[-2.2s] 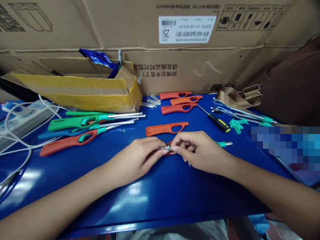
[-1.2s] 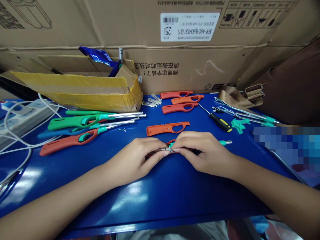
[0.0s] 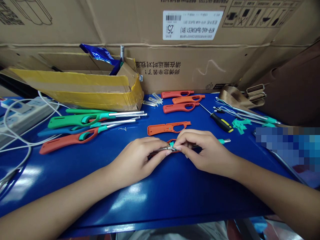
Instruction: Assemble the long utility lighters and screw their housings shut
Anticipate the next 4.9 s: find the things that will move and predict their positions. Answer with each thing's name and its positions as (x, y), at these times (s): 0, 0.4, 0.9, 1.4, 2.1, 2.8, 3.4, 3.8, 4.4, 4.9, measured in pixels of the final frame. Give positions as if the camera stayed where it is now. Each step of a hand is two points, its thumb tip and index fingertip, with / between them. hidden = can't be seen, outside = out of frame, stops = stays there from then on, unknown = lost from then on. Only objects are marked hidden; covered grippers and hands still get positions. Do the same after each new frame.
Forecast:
clear fuel tank: (164, 148) (164, 146) (164, 148) (164, 149) (163, 147) (157, 143) (152, 149) (152, 147) (154, 148) (156, 145)
left hand: (169, 152)/(172, 153) (171, 150)/(173, 153) (171, 152)/(174, 154) (170, 153)/(173, 155) (169, 152)/(172, 152) (162, 150)/(171, 146) (153, 153)/(160, 149) (157, 151)/(161, 149) (157, 149)/(162, 149) (163, 147)/(164, 142)
right hand: (178, 146)/(178, 152) (177, 145)/(175, 149) (179, 146)/(175, 152) (177, 151)/(174, 151) (180, 147)/(174, 151) (178, 150)/(172, 147) (175, 154)/(166, 147) (176, 151)/(166, 146) (177, 151)/(168, 147) (180, 154)/(169, 144)

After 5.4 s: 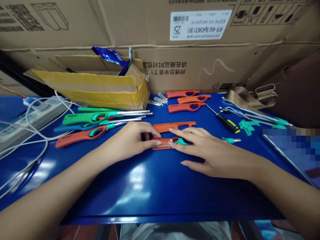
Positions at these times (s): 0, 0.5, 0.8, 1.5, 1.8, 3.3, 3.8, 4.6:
orange lighter body with metal wand: (173, 143) (174, 143) (174, 144) (180, 141) (180, 141) (181, 142) (182, 144) (179, 145)
clear fuel tank: (162, 145) (164, 145) (163, 144) (168, 140) (168, 141) (164, 143) (166, 145) hidden
orange housing cover half: (173, 126) (173, 126) (173, 126) (173, 126) (173, 126) (178, 125) (177, 131) (175, 141)
left hand: (161, 141)/(161, 139) (166, 148)/(168, 146) (165, 147)/(167, 145) (167, 149)/(178, 146) (168, 150)/(179, 146) (168, 146)/(173, 134) (164, 139)/(170, 127) (166, 147)/(170, 138)
right hand: (184, 162)/(169, 147) (184, 159)/(170, 147) (184, 159)/(171, 140) (190, 144)/(191, 148) (190, 143)/(188, 146) (193, 129)/(193, 130) (191, 129)/(186, 122) (184, 147)/(179, 138)

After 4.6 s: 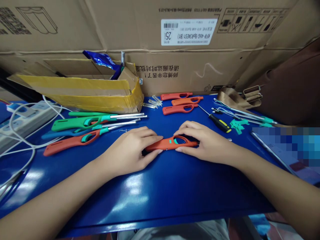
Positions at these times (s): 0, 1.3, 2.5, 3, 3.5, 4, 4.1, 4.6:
orange lighter body with metal wand: (174, 147) (172, 144) (172, 137) (171, 150) (171, 152) (171, 148) (171, 146) (171, 152)
orange housing cover half: (170, 143) (169, 140) (167, 135) (168, 148) (167, 150) (166, 146) (166, 144) (166, 149)
left hand: (161, 150)/(165, 140) (156, 149)/(161, 138) (163, 140)/(158, 146) (169, 158)/(171, 148) (170, 160)/(169, 152) (165, 156)/(162, 151) (162, 154)/(158, 148) (164, 155)/(166, 147)
right hand: (178, 149)/(174, 140) (177, 147)/(170, 136) (183, 141)/(177, 130) (179, 154)/(170, 143) (175, 156)/(169, 150) (178, 152)/(176, 148) (181, 149)/(182, 148) (177, 155)/(185, 153)

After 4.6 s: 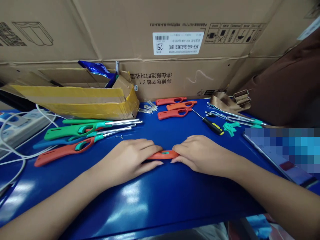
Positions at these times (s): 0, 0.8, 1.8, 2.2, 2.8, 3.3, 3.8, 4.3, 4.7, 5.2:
orange lighter body with metal wand: (166, 157) (164, 156) (164, 152) (163, 158) (161, 157) (170, 146) (172, 146) (178, 150) (172, 155) (179, 152)
orange housing cover half: (161, 155) (159, 155) (160, 152) (161, 158) (158, 157) (164, 146) (166, 146) (171, 150) (169, 154) (174, 152)
black and yellow screwdriver: (210, 123) (210, 123) (210, 123) (210, 123) (210, 123) (210, 123) (210, 118) (203, 105) (142, 143) (105, 152)
left hand: (159, 160)/(161, 152) (156, 159)/(159, 152) (160, 156)/(155, 155) (164, 160)/(157, 161) (164, 162)/(161, 153) (153, 154)/(155, 145) (154, 154)/(156, 146) (160, 160)/(161, 145) (159, 163)/(162, 154) (107, 134)/(111, 134)
right hand: (173, 160)/(180, 158) (171, 157)/(178, 157) (174, 153)/(172, 151) (171, 156)/(170, 158) (172, 153)/(173, 154) (191, 141)/(183, 138) (215, 124)/(218, 120) (208, 112)/(208, 108) (166, 140)/(163, 136) (150, 141)/(147, 137)

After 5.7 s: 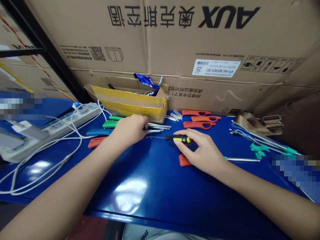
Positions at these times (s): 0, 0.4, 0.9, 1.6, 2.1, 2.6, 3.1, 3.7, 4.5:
orange lighter body with metal wand: (187, 161) (187, 161) (187, 161) (187, 161) (187, 161) (187, 161) (187, 161) (210, 160) (206, 166)
orange housing cover half: (186, 160) (186, 160) (186, 160) (186, 160) (186, 160) (186, 160) (186, 160) (206, 159) (203, 166)
black and yellow screwdriver: (173, 138) (197, 137) (215, 127) (218, 131) (222, 133) (222, 137) (230, 146) (251, 146) (239, 148)
tiny silver screw: (151, 138) (167, 137) (180, 126) (179, 133) (177, 138) (178, 146) (178, 153) (186, 157) (194, 168)
left hand: (143, 131)/(145, 129) (141, 136)/(146, 139) (159, 140)/(164, 142) (179, 148)/(174, 140) (184, 142)/(183, 143) (185, 147)/(185, 148) (182, 153)/(182, 154) (193, 163)/(194, 159) (195, 182)/(198, 165)
right hand: (177, 141)/(173, 136) (204, 137)/(200, 134) (223, 125)/(221, 129) (225, 126)/(224, 131) (232, 127)/(230, 130) (228, 131)/(227, 132) (220, 152)/(221, 140) (232, 152)/(220, 143) (233, 146)/(228, 141)

